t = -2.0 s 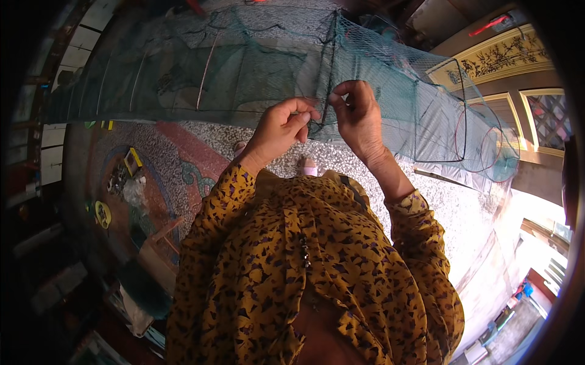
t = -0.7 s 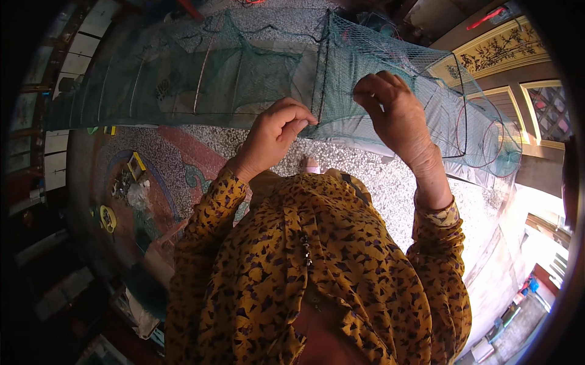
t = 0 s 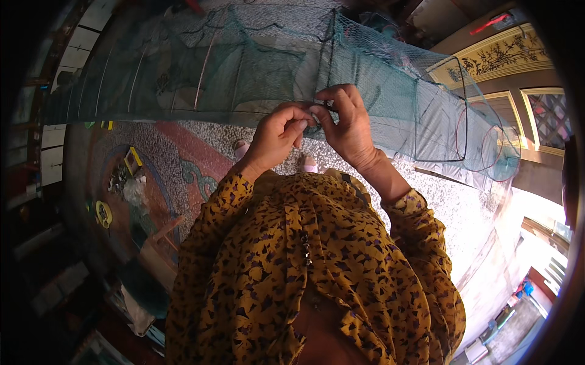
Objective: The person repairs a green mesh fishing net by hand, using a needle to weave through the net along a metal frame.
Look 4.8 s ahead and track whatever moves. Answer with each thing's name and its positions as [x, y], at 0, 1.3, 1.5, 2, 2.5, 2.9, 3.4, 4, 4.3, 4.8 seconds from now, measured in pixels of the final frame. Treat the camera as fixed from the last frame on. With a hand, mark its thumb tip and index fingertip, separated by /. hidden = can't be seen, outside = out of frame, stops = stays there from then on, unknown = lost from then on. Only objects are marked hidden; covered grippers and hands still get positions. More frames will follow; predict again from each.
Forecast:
netting needle with dark twine: [322, 104] [355, 103] [348, 116] [324, 113] [262, 95] [498, 134] [351, 118] [334, 121] [320, 114] [260, 117]
left hand: [304, 121]/[310, 123] [309, 128]/[315, 129] [306, 128]/[312, 129] [305, 124]/[311, 123] [300, 130]/[301, 124] [329, 128]/[337, 95] [307, 136]/[312, 137] [301, 126]/[307, 126] [305, 130]/[310, 127] [306, 130]/[300, 110]
right hand: [318, 109]/[320, 97] [362, 109]/[363, 102] [356, 118]/[353, 116] [328, 118]/[331, 105] [272, 102]/[278, 91] [504, 152]/[497, 114] [357, 121]/[358, 116] [341, 122]/[340, 118] [313, 119]/[317, 111] [257, 135]/[272, 118]

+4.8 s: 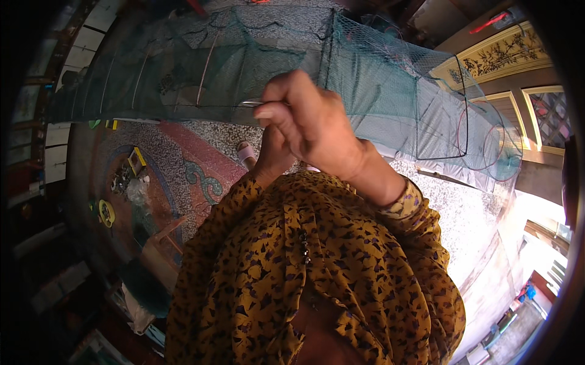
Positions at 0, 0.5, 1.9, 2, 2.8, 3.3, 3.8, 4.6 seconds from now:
netting needle with dark twine: [260, 104] [413, 103] [323, 117] [316, 115] [338, 111] [353, 108] [333, 118] hidden
left hand: [307, 126]/[302, 106] [342, 129]/[340, 97] [310, 129]/[314, 124] [309, 131]/[313, 125] [332, 133]/[339, 114] [312, 145]/[319, 143] [312, 138]/[316, 136] [317, 153]/[320, 148]
right hand: [256, 122]/[271, 105] [407, 116]/[422, 99] [318, 124]/[323, 111] [312, 123]/[313, 112] unknown

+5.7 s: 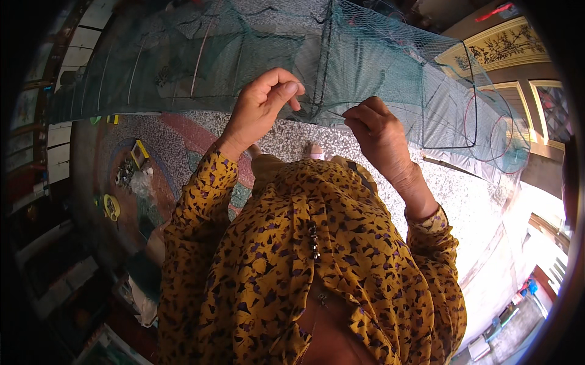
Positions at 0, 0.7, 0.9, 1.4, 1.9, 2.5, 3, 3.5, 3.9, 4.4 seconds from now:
long green mesh fishing net with metal frames: [288, 64] [288, 63] [291, 64] [292, 60] [292, 60] [290, 58] [272, 11] [275, 38] [286, 34] [303, 25]
netting needle with dark twine: [344, 116] [330, 110] [323, 110] [290, 89] [524, 172] [544, 155] hidden hidden hidden outside
left hand: [295, 86]/[301, 92] [305, 100]/[305, 100] [304, 100]/[302, 98] [269, 78]/[277, 82] [305, 86]/[305, 79] [284, 121]/[290, 123] [255, 71]/[277, 82] [280, 111]/[288, 122] outside outside
right hand: [350, 122]/[349, 116] [335, 112]/[337, 107] [327, 113]/[331, 108] [298, 97]/[300, 90] unknown

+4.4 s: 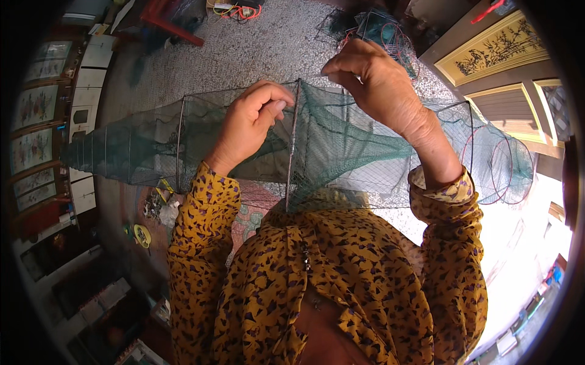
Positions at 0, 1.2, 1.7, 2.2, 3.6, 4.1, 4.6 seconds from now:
netting needle with dark twine: [327, 74] [303, 90] [254, 38] [429, 75] hidden [328, 50] [351, 73]
left hand: [282, 102]/[289, 101] [295, 110]/[298, 112] [308, 105]/[296, 89] [311, 100]/[317, 83] [299, 107]/[302, 105] [315, 112]/[303, 79] [305, 106]/[310, 105]
right hand: [337, 72]/[332, 68] [294, 94]/[296, 83] [249, 23]/[252, 22] unknown

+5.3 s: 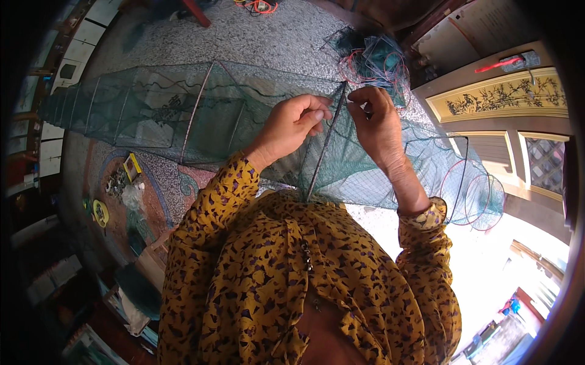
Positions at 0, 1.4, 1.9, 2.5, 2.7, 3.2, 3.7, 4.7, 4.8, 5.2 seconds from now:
netting needle with dark twine: [353, 102] [376, 102] [353, 108] [301, 98] [267, 94] [385, 45] [395, 102] [312, 105] [277, 97] [524, 179]
left hand: [321, 115]/[327, 113] [327, 113]/[331, 114] [320, 116]/[323, 116] [313, 120]/[313, 108] [332, 120]/[323, 91] [336, 113]/[341, 104] [317, 131]/[321, 132] [316, 130]/[320, 126] [315, 130]/[317, 123] [354, 127]/[364, 100]
right hand: [351, 105]/[352, 98] [383, 104]/[381, 101] [357, 110]/[355, 106] [298, 96]/[301, 86] [276, 81]/[282, 75] [392, 58]/[397, 52] [397, 106]/[397, 101] [324, 113]/[325, 105] [281, 112]/[287, 97] unknown

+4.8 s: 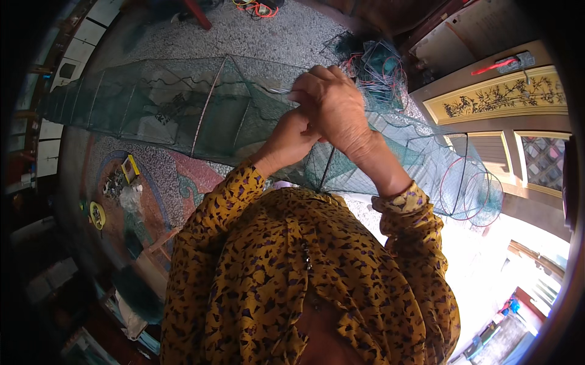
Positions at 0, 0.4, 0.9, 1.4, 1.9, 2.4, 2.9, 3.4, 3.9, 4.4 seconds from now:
long green mesh fishing net with metal frames: [298, 124] [311, 121] [321, 122] [309, 112] [313, 114] [317, 115] [321, 113] [328, 107] [321, 110] [321, 107]
netting needle with dark twine: [289, 92] [524, 157] [421, 100] [371, 102] [352, 100] [284, 65] [522, 185] [393, 106] [372, 102] [318, 62]
left hand: [324, 127]/[325, 120] [362, 123]/[372, 97] [355, 123]/[359, 125] [333, 109]/[337, 111] [338, 114]/[342, 116] [347, 117]/[344, 103] [365, 116]/[384, 91] [353, 118]/[355, 116] [347, 113]/[351, 117] [346, 121]/[347, 116]

